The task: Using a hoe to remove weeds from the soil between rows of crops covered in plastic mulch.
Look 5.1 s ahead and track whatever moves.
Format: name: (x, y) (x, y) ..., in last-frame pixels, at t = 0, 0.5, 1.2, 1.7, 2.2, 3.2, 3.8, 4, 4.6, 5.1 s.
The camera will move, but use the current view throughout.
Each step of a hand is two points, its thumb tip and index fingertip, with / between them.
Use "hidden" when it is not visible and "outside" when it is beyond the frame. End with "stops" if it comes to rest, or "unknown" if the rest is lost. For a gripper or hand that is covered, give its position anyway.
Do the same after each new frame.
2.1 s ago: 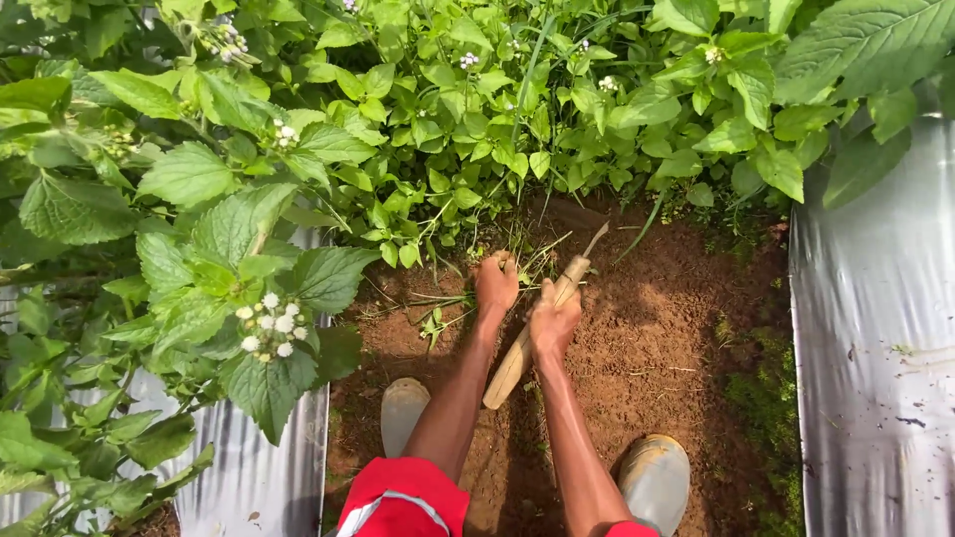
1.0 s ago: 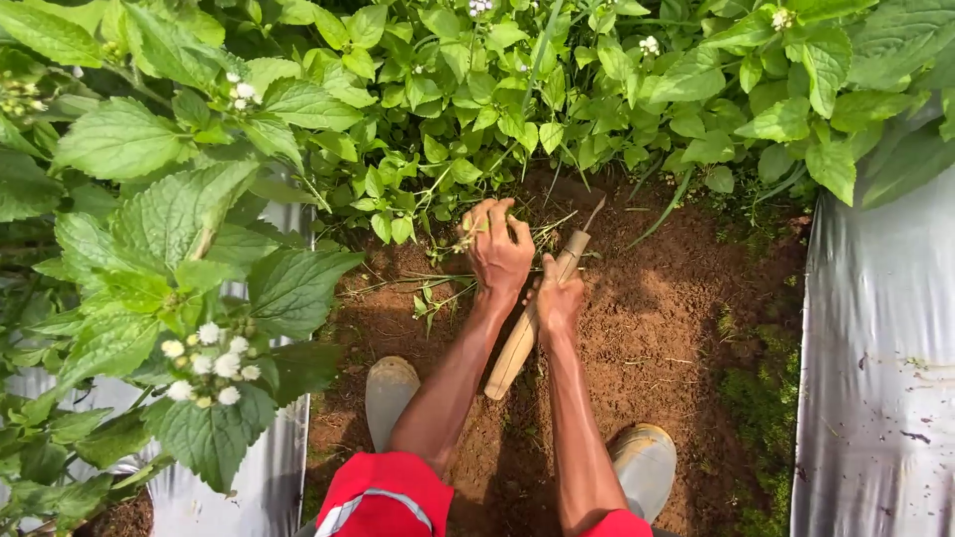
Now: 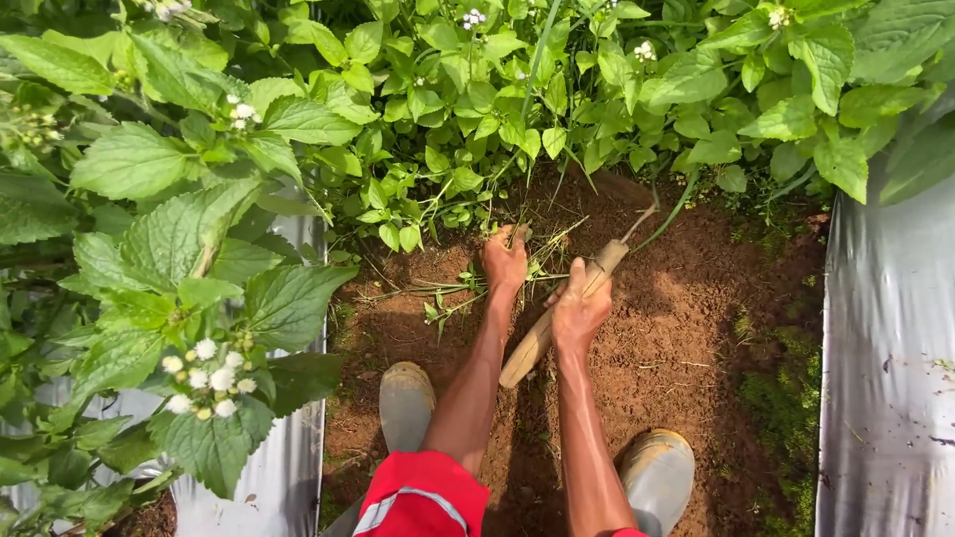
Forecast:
small hand hoe with wooden handle: (592, 274) (608, 281) (558, 296) (564, 288) (560, 277) (538, 289) (548, 279) (564, 271) (545, 258) (543, 249)
bunch of loose green weeds: (525, 254) (527, 253) (530, 257) (528, 256) (529, 249) (510, 234) (519, 262) (516, 260) (486, 257) (471, 254)
left hand: (521, 232)/(512, 230) (516, 237)/(508, 230) (513, 235)/(508, 231) (511, 235)/(506, 232) (515, 242)/(513, 237) (527, 222)/(521, 227) (510, 245)/(510, 242) (506, 248)/(507, 249) (497, 242)/(501, 232) (467, 238)/(456, 233)
right hand: (580, 262)/(577, 270) (595, 262)/(592, 264) (551, 287)/(549, 290) (556, 283)/(554, 286) (547, 274)/(560, 280) (536, 282)/(539, 291) (537, 272)/(534, 283) (556, 261)/(551, 271) (534, 252)/(533, 263) (527, 239)/(526, 253)

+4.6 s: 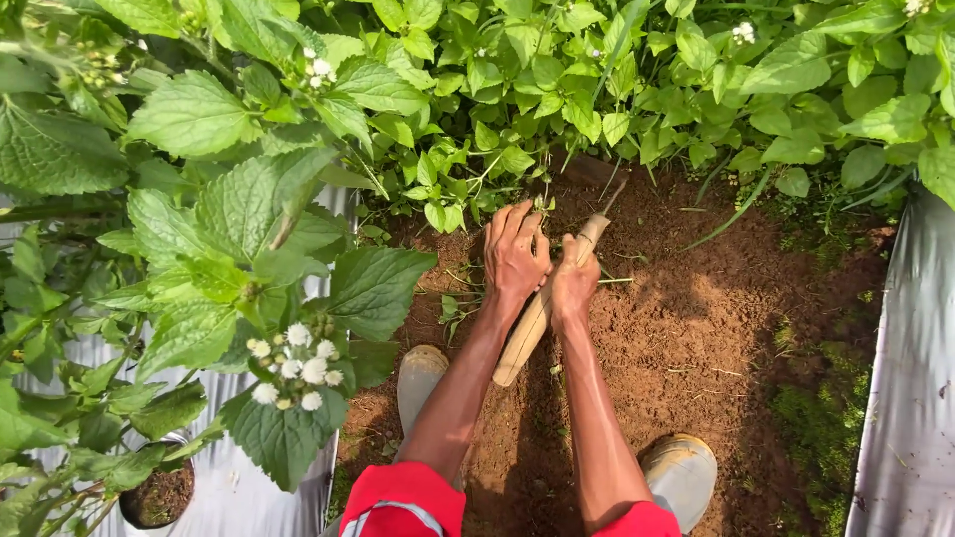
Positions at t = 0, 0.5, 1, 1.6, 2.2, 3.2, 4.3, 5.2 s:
small hand hoe with wooden handle: (577, 251) (579, 242) (561, 253) (562, 254) (558, 269) (656, 275) (601, 288) (582, 268)
bunch of loose green weeds: (519, 246) (499, 241) (501, 246) (499, 245) (508, 244) (545, 269) (493, 287) (474, 272)
left hand: (531, 231)/(536, 221) (496, 223)/(484, 217) (487, 232)/(482, 230) (493, 233)/(485, 235) (505, 249)/(501, 241) (544, 226)/(535, 215) (580, 227)/(578, 203) (500, 255)/(480, 248)
right hand: (568, 244)/(564, 256) (564, 231)/(560, 244) (545, 244)/(538, 256) (542, 250)/(537, 258) (544, 262)/(540, 275) (646, 261)/(634, 266) (593, 283)/(591, 286) (572, 262)/(571, 267)

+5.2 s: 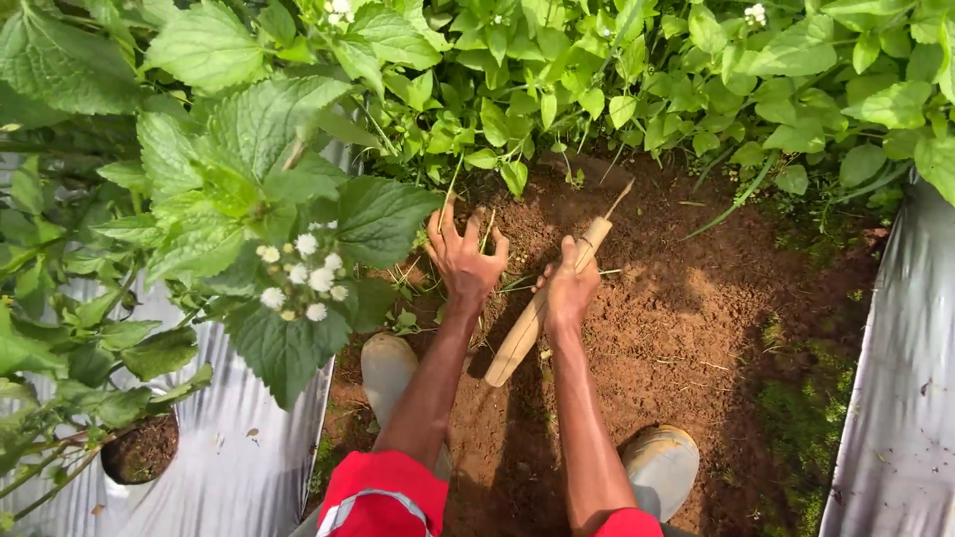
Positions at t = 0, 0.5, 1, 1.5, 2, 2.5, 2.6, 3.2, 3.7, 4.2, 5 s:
small hand hoe with wooden handle: (582, 251) (533, 252) (527, 247) (493, 286) (533, 288) (573, 264) (528, 278) (600, 245) (579, 243) (591, 249) (561, 283)
bunch of loose green weeds: (475, 246) (484, 254) (487, 265) (460, 271) (477, 273) (479, 285) (479, 281) (452, 269) (448, 273) (441, 288) (428, 313)
left hand: (501, 233)/(481, 226) (470, 216)/(469, 203) (452, 221)/(444, 215) (466, 240)/(458, 245) (460, 235)/(460, 229) (446, 270)/(441, 237) (443, 271)/(454, 243) (488, 220)/(488, 205) (492, 221)/(486, 214) (512, 219)/(505, 220) (584, 138)/(566, 128)
right hand: (572, 243)/(570, 250) (524, 244)/(520, 254) (515, 240)/(512, 247) (484, 276)/(485, 281) (526, 273)/(529, 282) (567, 250)/(557, 261) (522, 269)/(518, 281) (587, 229)/(585, 234) (567, 232)/(563, 240) (584, 228)/(577, 238) (534, 210)/(537, 230)

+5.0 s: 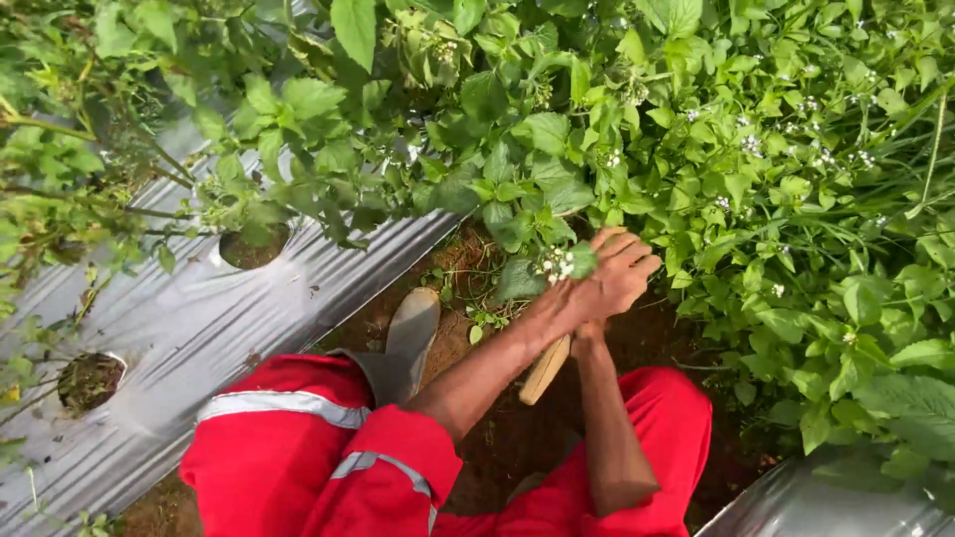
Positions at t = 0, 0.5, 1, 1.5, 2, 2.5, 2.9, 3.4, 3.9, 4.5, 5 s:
small hand hoe with wooden handle: (564, 340) (561, 292) (562, 179) (547, 304) (549, 309) (534, 288) (443, 204) (504, 262) (525, 267) (517, 284) (555, 286)
bunch of loose green weeds: (480, 291) (480, 291) (480, 291) (466, 282) (420, 293) (420, 293) (420, 293) (427, 266) (444, 270) (456, 282) (471, 276)
left hand: (642, 272)/(637, 260) (448, 218)/(436, 203) (460, 231)/(463, 239) (480, 255)/(477, 253) (462, 232)/(471, 216) (367, 232)/(356, 221) (391, 234)/(391, 231) (431, 254)/(435, 249) (451, 281)/(454, 278) (469, 292)/(469, 298) (460, 276)/(458, 272)
right hand: (582, 287)/(573, 299) (546, 296)/(553, 290) (523, 195)/(538, 186) (527, 304)/(543, 304) (531, 307)/(540, 315) (520, 290)/(523, 299) (426, 219)/(434, 219) (484, 275)/(495, 275) (509, 274)/(515, 275) (496, 297)/(517, 289) (536, 289)/(547, 286)

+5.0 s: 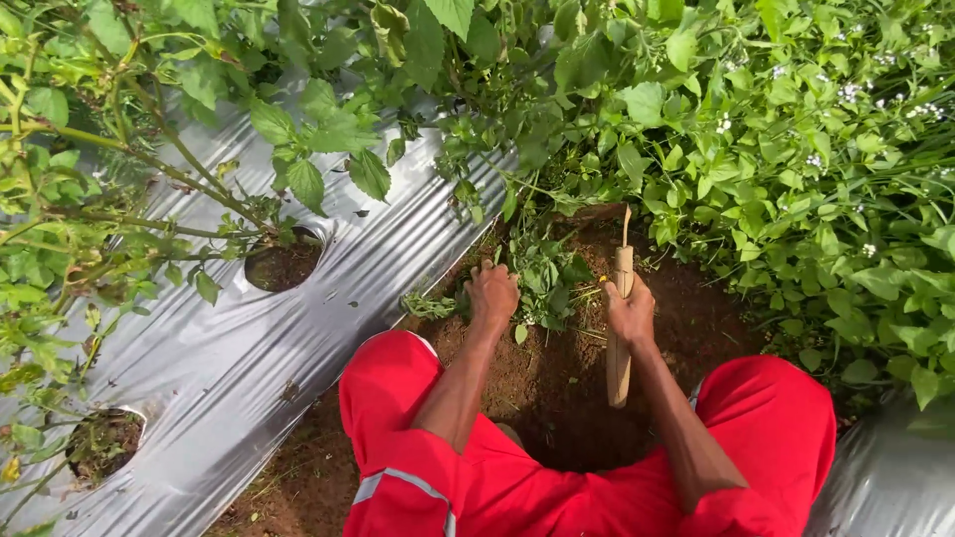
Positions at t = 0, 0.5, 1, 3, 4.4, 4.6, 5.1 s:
small hand hoe with wooden handle: (622, 280) (626, 329) (630, 323) (607, 244) (592, 242) (599, 234) (593, 244)
bunch of loose green weeds: (530, 280) (548, 279) (533, 284) (557, 291) (573, 233) (601, 234) (601, 234)
left hand: (512, 281)/(506, 278) (542, 248)/(513, 209) (562, 275)/(552, 246) (564, 199)/(573, 166) (572, 222)/(576, 192) (564, 204)/(566, 174) (541, 174)/(518, 157)
right hand: (603, 286)/(611, 282) (617, 317)/(609, 326) (613, 318)/(609, 331) (600, 235)/(593, 249) (581, 238)/(586, 236) (587, 233)/(587, 235) (584, 242)/(586, 240)

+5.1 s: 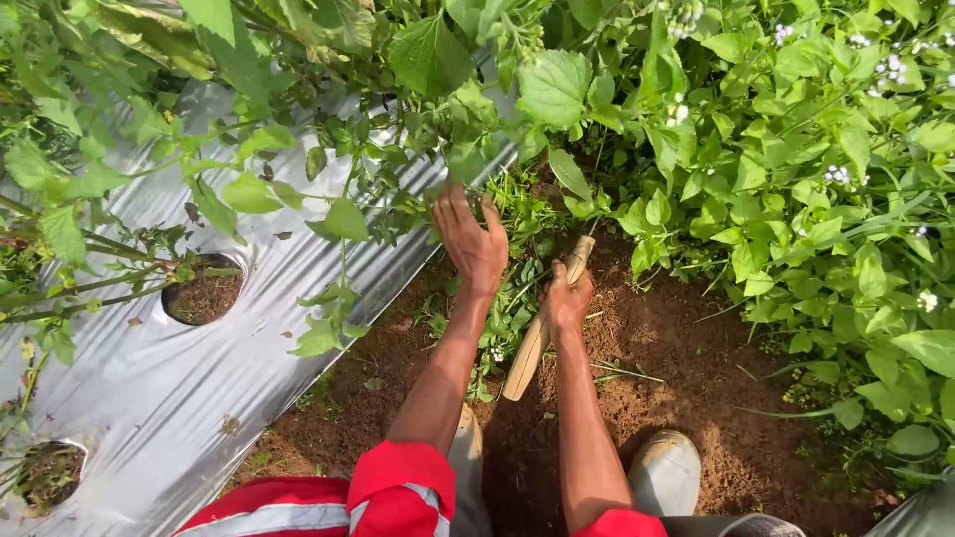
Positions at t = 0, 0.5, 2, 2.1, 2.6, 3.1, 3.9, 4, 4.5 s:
small hand hoe with wooden handle: (573, 268) (604, 242) (586, 282) (591, 284) (601, 262) (593, 258) (587, 247) (580, 246) (573, 261)
bunch of loose green weeds: (510, 298) (515, 290) (531, 310) (528, 302) (524, 298) (522, 285) (518, 293) stops
left hand: (489, 195)/(459, 173) (501, 216)/(504, 199) (530, 217)/(540, 179) (523, 231)/(519, 203) (527, 253)/(525, 236) (529, 251)/(524, 242) (528, 263)/(526, 254) stops
right hand: (561, 268)/(566, 262) (598, 250)/(597, 239) (570, 287)/(567, 290) (578, 288)/(573, 288) (588, 265)/(595, 262) (579, 255)/(591, 255) (569, 251)/(580, 253) (566, 253)/(575, 252) (557, 266)/(561, 270)

